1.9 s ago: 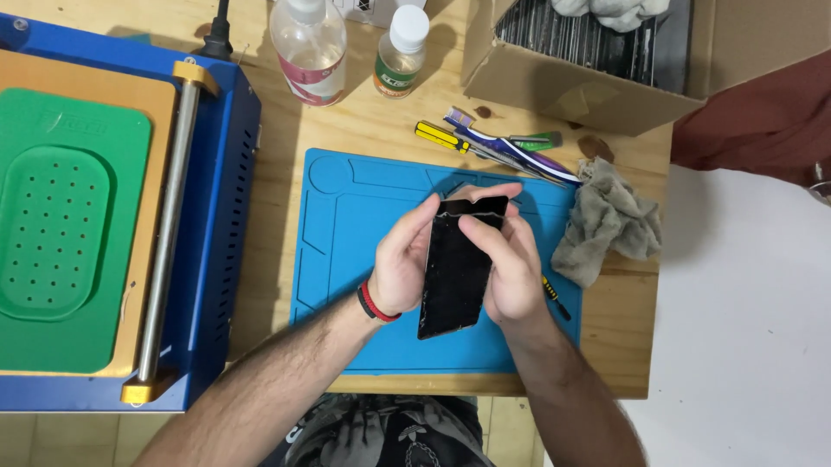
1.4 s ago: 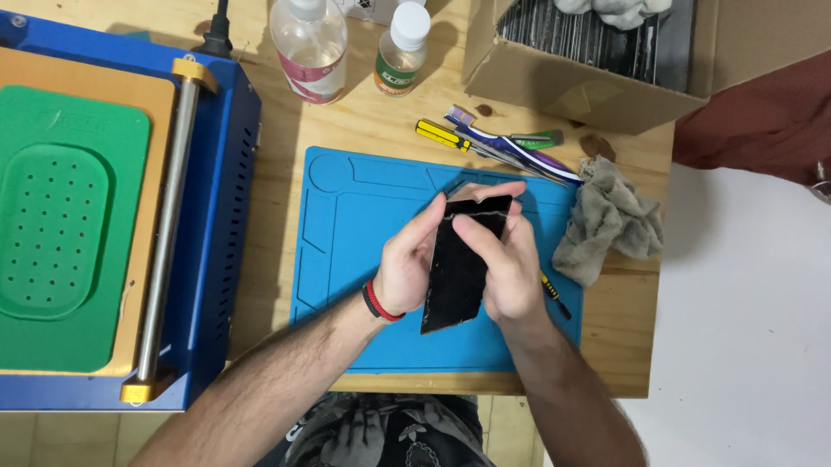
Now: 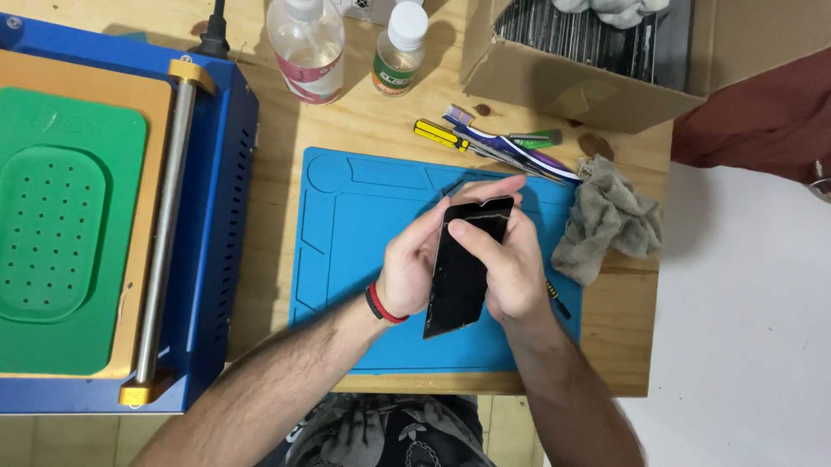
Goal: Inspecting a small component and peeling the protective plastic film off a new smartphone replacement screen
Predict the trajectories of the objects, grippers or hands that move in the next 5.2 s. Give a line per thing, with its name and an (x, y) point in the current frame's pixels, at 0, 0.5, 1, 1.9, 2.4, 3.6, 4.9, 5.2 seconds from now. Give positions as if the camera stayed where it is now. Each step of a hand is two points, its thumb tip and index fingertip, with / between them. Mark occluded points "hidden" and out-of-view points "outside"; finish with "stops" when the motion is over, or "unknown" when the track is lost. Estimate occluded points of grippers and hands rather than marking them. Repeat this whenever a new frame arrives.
black smartphone screen panel: (464, 269) (460, 270) (461, 269) (460, 270) (462, 271) (462, 273) (459, 272) (470, 248)
left hand: (452, 186)/(514, 185) (446, 194)/(507, 185) (448, 191)/(504, 183) (447, 188)/(506, 184) (447, 188)/(508, 184) (443, 186)/(510, 186) (424, 166)/(506, 172) (421, 172)/(490, 166)
right hand: (452, 219)/(450, 216) (446, 227)/(447, 220) (452, 228)/(456, 219) (444, 224)/(449, 223) (462, 227)/(463, 222) (458, 226)/(455, 217) (470, 223)/(455, 205) (483, 197)/(476, 191)

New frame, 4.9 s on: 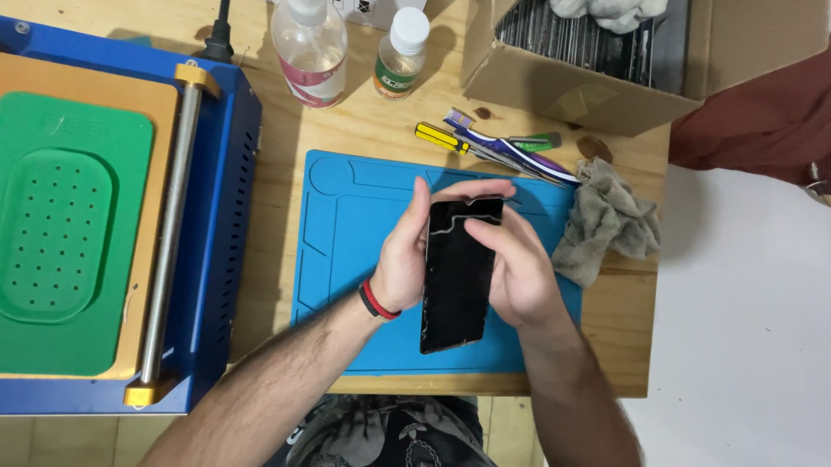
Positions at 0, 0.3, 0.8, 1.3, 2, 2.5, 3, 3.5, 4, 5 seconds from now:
black smartphone screen panel: (460, 274) (471, 250) (453, 240) (457, 260) (462, 268) stops
left hand: (426, 170)/(506, 175) (422, 175)/(490, 169) (410, 169)/(446, 177) (425, 177)/(492, 177) (436, 190)/(502, 185) (436, 188)/(503, 183) (439, 189)/(505, 184) (436, 187)/(501, 181) (434, 187)/(509, 173) (431, 188)/(504, 179)
right hand: (471, 226)/(455, 207) (484, 200)/(476, 194) (453, 223)/(445, 205) (461, 229)/(453, 213) (457, 218)/(449, 219) (462, 234)/(463, 224) (461, 216)/(454, 213) (469, 232)/(465, 217) (466, 234)/(458, 214) (479, 242)/(471, 213)

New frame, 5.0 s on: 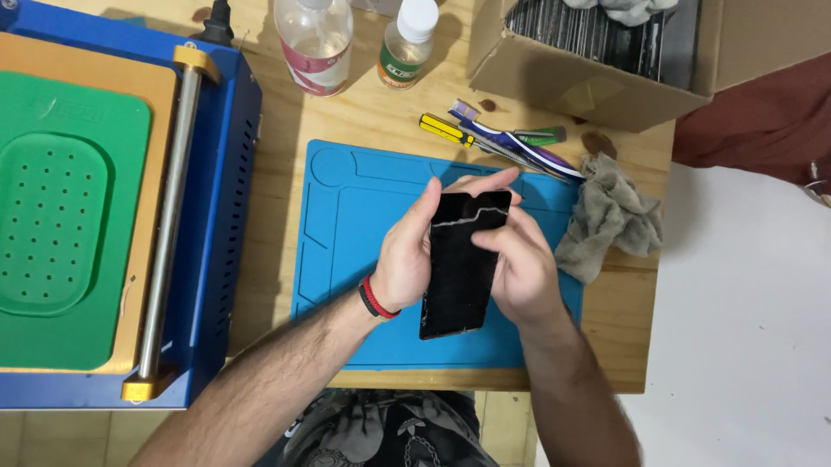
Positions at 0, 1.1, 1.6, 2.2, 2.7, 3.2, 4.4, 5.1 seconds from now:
right hand: (482, 237)/(475, 208) (479, 221)/(464, 196) (489, 230)/(479, 201) (499, 223)/(485, 201) (504, 219)/(483, 195) (494, 221)/(491, 189) (490, 221)/(470, 186) (495, 220)/(470, 186)

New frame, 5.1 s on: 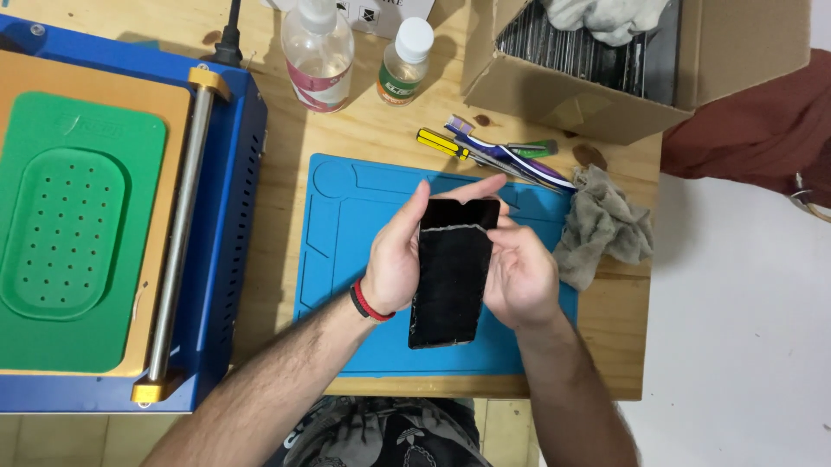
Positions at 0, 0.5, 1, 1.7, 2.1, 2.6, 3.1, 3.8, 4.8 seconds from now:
black smartphone screen panel: (452, 274) (430, 243) (439, 250) (447, 265) (450, 269) (449, 270) (449, 271) (449, 271) (528, 291)
left hand: (430, 179)/(500, 178) (376, 158)/(462, 139) (381, 169)/(480, 156) (403, 173)/(497, 178) (409, 176)/(502, 183) (423, 175)/(494, 179) (423, 182)/(503, 191) (422, 181)/(499, 187) (507, 280)/(515, 281)
right hand: (489, 229)/(464, 196) (490, 212)/(454, 189) (490, 214)/(482, 208) (493, 233)/(479, 203) (494, 233)/(468, 225) (469, 219)/(450, 214) (477, 220)/(462, 192) (466, 225)/(464, 193) (520, 291)/(519, 273)

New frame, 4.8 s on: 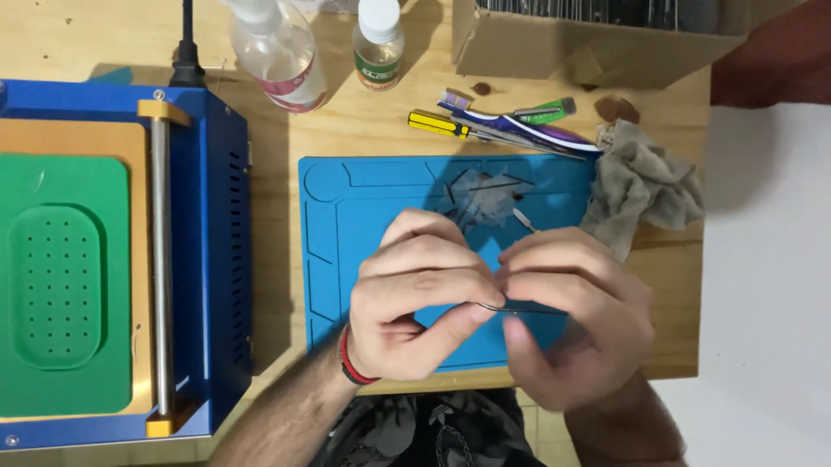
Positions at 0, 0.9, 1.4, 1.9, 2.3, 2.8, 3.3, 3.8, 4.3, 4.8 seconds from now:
black smartphone screen panel: (517, 311) (494, 322) (497, 306) (488, 304) (481, 301) (491, 314) (491, 320) (488, 305) (466, 294) (454, 278)
left hand: (489, 301)/(500, 300) (484, 320)/(503, 314) (479, 312)/(485, 315) (480, 308)/(466, 299) (469, 300)/(471, 298) (479, 308)/(480, 314) (482, 316)/(477, 318) (445, 351)/(459, 295) (449, 250)/(448, 262) (396, 188)/(493, 198)
right hand: (506, 313)/(506, 288) (496, 329)/(495, 316) (519, 330)/(519, 308) (510, 303)/(504, 294) (507, 294)/(503, 286) (495, 313)/(493, 296) (501, 317)/(500, 310) (527, 297)/(525, 284) (488, 261)/(480, 253) (477, 202)/(441, 218)

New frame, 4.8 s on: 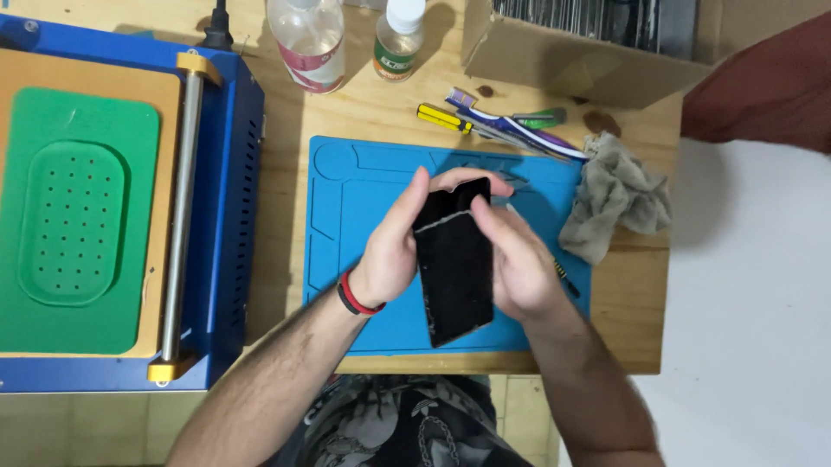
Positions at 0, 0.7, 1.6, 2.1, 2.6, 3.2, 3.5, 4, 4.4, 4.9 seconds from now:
black smartphone screen panel: (456, 263) (446, 278) (445, 280) (445, 281) (445, 285) (447, 283) (449, 280) stops
left hand: (422, 170)/(501, 191) (419, 189)/(479, 199) (433, 198)/(486, 189) (432, 198)/(485, 191) (430, 200)/(487, 205) (436, 203)/(490, 205) (439, 200)/(496, 200) (442, 205)/(497, 205) (434, 199)/(489, 202) (436, 207)/(496, 213)
right hand: (478, 201)/(444, 212) (488, 223)/(472, 196) (468, 233)/(467, 197) (472, 239)/(484, 218) (456, 242)/(468, 232) (448, 243)/(453, 234) (452, 240)/(452, 225) (437, 258)/(449, 240) (433, 247)/(441, 231) (439, 240)/(436, 233)

